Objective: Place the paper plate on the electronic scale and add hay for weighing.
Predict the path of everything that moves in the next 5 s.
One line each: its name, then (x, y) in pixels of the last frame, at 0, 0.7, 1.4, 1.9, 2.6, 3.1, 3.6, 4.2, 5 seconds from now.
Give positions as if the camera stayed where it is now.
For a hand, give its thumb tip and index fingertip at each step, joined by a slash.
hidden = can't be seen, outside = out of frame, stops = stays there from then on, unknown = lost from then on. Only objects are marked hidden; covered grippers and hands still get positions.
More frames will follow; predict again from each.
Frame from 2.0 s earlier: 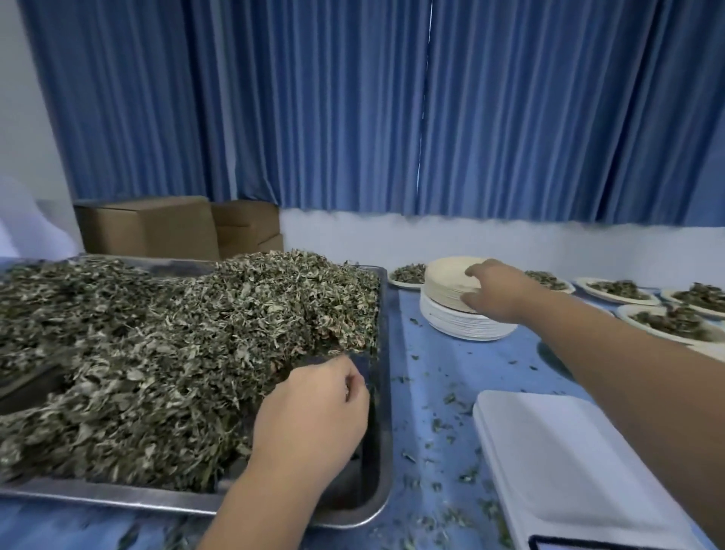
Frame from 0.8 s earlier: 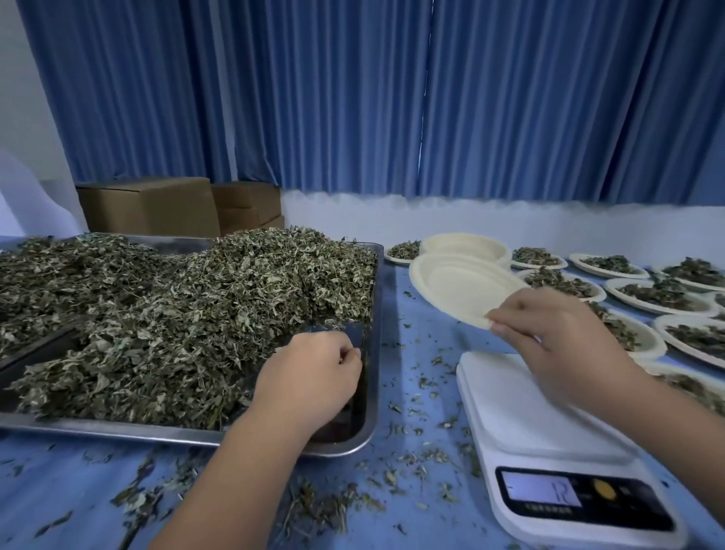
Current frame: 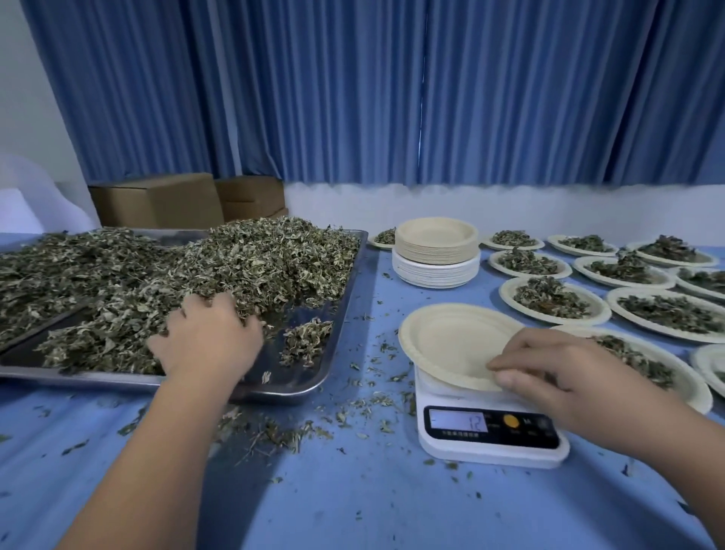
handful of dried leaves: hidden hidden hidden hidden hidden (290, 324) (300, 300) (462, 267) (475, 350)
left hand: (254, 314)/(227, 303) (281, 323)/(263, 323) (348, 347)/(315, 357) (356, 343)/(312, 338) (346, 351)/(311, 371) (319, 310)/(309, 329) (322, 290)/(307, 295) (489, 247)/(471, 257) (373, 370)/(372, 379)
right hand: (501, 379)/(476, 372) (530, 319)/(525, 342) (543, 423)/(588, 455) (539, 430)/(584, 451) (528, 365)/(550, 397) (534, 357)/(556, 388) (537, 349)/(547, 374) (543, 338)/(548, 364) (544, 336)/(553, 363)

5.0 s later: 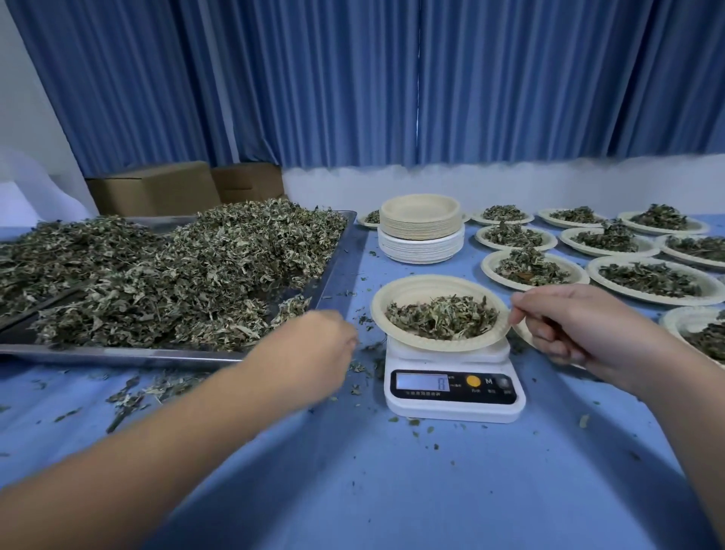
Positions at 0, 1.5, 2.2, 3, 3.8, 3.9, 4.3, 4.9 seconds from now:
left hand: (344, 338)/(345, 348) (422, 274)/(436, 239) (326, 296)/(314, 309) (321, 307)/(309, 323) (307, 304)/(280, 335) (306, 299)/(280, 330) (309, 260)/(277, 289) (421, 189)/(394, 221)

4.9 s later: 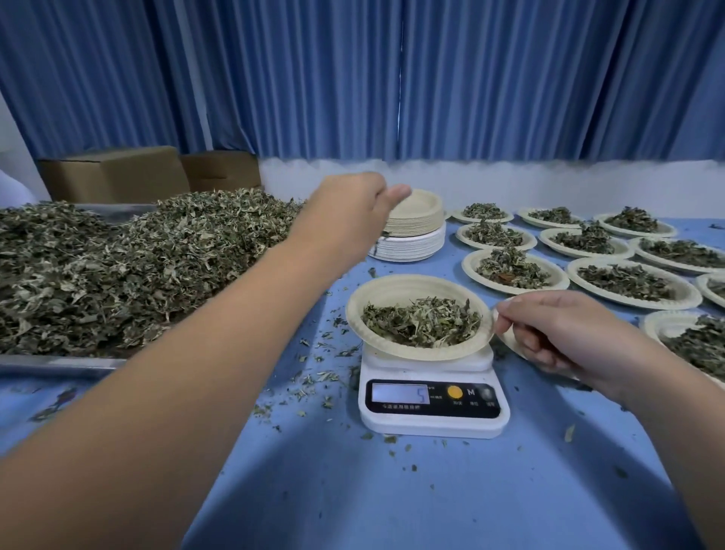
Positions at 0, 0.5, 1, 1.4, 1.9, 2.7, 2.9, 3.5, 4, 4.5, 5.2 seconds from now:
small clump of dried leaves: hidden hidden hidden hidden hidden hidden hidden hidden (424, 282) (384, 252) (249, 282)
left hand: (403, 181)/(373, 216) (437, 213)/(445, 255) (305, 254)/(333, 246) (223, 285)/(259, 275) (221, 304)/(259, 282) (381, 280)/(386, 275) (436, 320)/(440, 276) (430, 315)/(440, 301) (420, 267)/(437, 259) (365, 250)/(389, 235) (240, 282)/(256, 269)

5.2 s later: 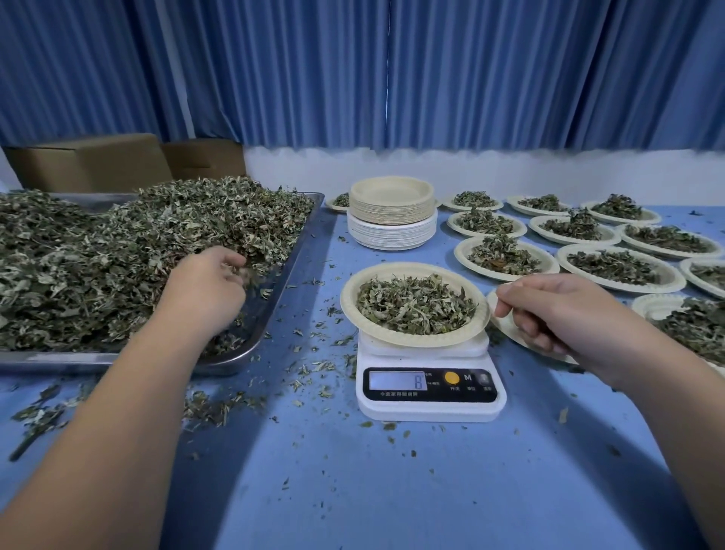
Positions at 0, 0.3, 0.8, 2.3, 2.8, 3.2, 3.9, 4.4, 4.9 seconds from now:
pinch of dried leaves: hidden hidden hidden hidden (447, 287) (447, 266) (446, 261) (443, 258) (445, 269)
left hand: (230, 272)/(246, 259) (243, 275)/(254, 266) (421, 270)/(429, 263) (454, 313)/(458, 300) (452, 292)/(462, 287) (443, 265)/(458, 263) (431, 258)/(450, 253) (439, 259)/(454, 250) (444, 252)/(449, 252)

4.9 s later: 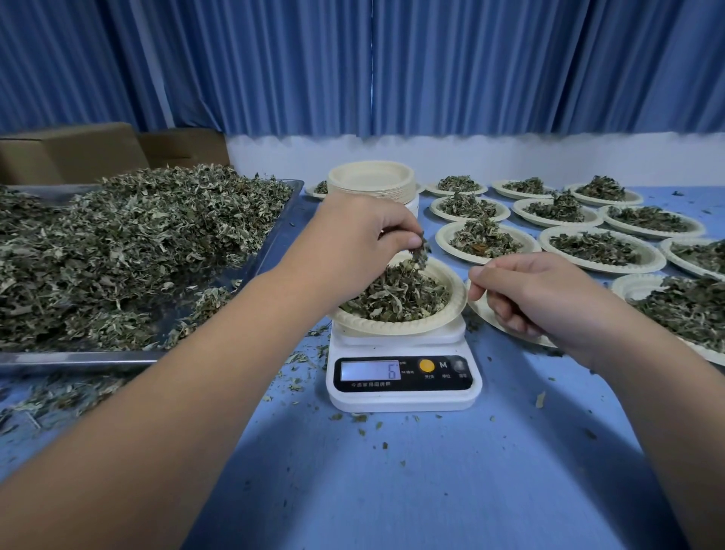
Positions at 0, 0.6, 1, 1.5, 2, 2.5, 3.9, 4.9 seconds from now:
beige paper plate: (393, 294) (393, 294) (393, 294) (393, 294) (393, 294) (393, 294) (513, 276) outside
left hand: (416, 234)/(422, 235) (323, 228)/(365, 221) (211, 253)/(239, 254) (225, 301)/(237, 283) (226, 308)/(237, 301) (232, 281)/(245, 279) (418, 284)/(443, 271) outside
right hand: (466, 271)/(469, 301) (467, 272)/(472, 299) (466, 272)/(471, 303) (469, 276)/(472, 304) (472, 275)/(474, 302) (473, 276)/(475, 304) (610, 284)/(600, 267) outside

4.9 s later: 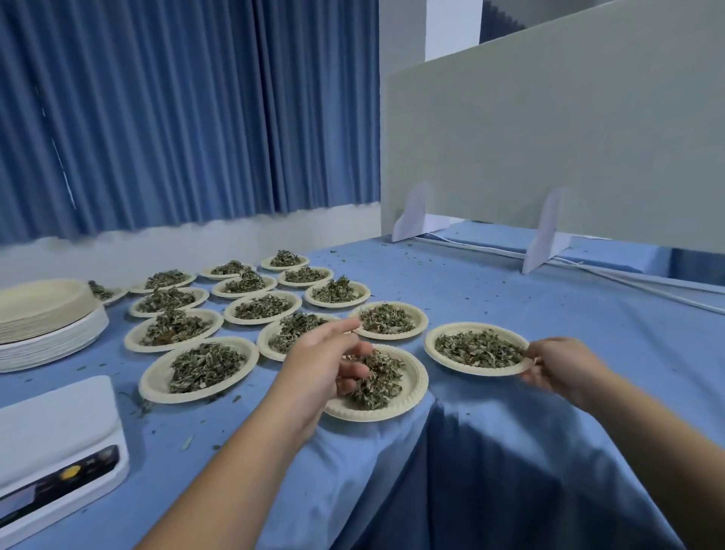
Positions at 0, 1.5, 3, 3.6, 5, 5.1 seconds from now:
beige paper plate: (34, 299) (34, 299) (14, 293) (6, 283) (48, 415) (50, 414)
left hand: (354, 335)/(363, 319) outside outside outside outside outside
right hand: (532, 361)/(522, 361) (94, 321)/(88, 326) (14, 300)/(8, 305) outside (29, 390)/(31, 403) (31, 385)/(37, 398)

